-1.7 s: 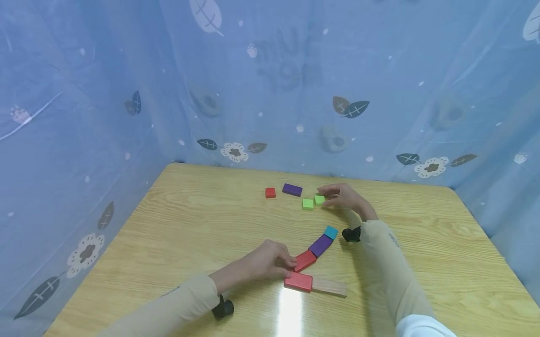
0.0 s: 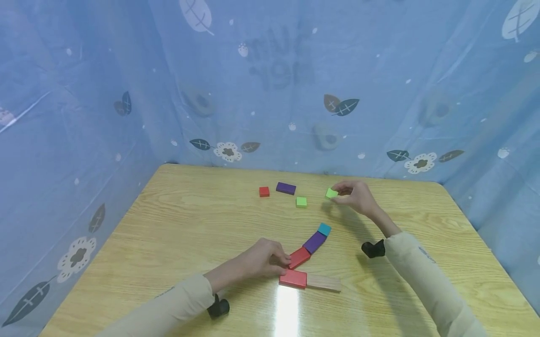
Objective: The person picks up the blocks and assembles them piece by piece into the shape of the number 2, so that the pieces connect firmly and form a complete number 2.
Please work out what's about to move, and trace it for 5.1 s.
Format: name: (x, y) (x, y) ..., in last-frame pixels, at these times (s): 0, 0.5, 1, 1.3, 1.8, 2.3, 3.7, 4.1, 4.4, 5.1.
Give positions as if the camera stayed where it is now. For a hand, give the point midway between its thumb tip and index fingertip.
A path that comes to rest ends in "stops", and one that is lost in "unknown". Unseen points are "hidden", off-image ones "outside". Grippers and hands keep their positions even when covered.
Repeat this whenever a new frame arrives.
small green square block: (332, 194) (328, 210) (325, 216) stops
small green square block: (301, 201) (301, 201) (301, 201) (301, 201) (301, 201) (301, 201) (301, 201) (310, 195) (317, 190) (318, 200)
right hand: (334, 196) (330, 211) (328, 217) (328, 221) (328, 219) (331, 219) (301, 204) (312, 196) (319, 192) (320, 202)

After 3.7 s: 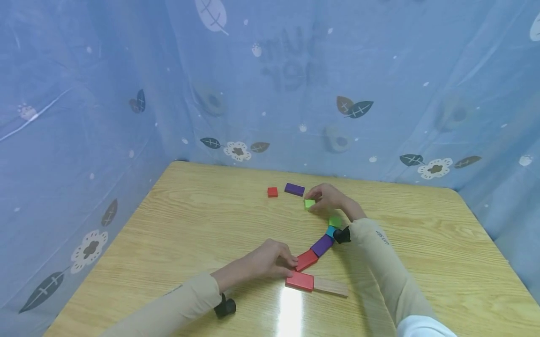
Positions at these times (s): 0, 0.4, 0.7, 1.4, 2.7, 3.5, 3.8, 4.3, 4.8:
small green square block: (310, 203) (319, 198) (327, 193) (327, 203) (329, 210) stops
right hand: (310, 206) (321, 199) (328, 194) (330, 205) (331, 209) (330, 209) (330, 204) (325, 172) (323, 183)

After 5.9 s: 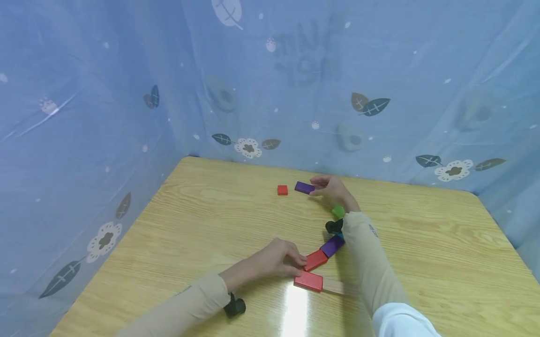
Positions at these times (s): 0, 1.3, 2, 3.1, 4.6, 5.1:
purple rectangular block: (305, 188) (318, 187) (317, 198) (322, 207) stops
right hand: (312, 188) (327, 190) (327, 201) (331, 208) (371, 267) (372, 301)

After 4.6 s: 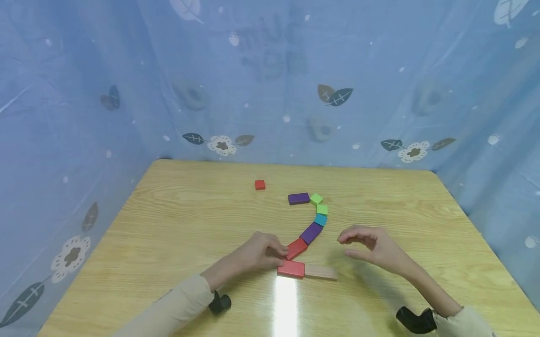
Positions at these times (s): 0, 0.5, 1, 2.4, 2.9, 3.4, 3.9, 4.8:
small red square block: (260, 184) (260, 184) (260, 184) (260, 184) (261, 184) (265, 185) (265, 189) (278, 202)
left hand: (287, 261) (289, 261) (289, 261) (271, 175) (262, 183) (266, 188) (267, 193) (280, 206)
right hand: (345, 249) (349, 280) (336, 274) (332, 277) stops

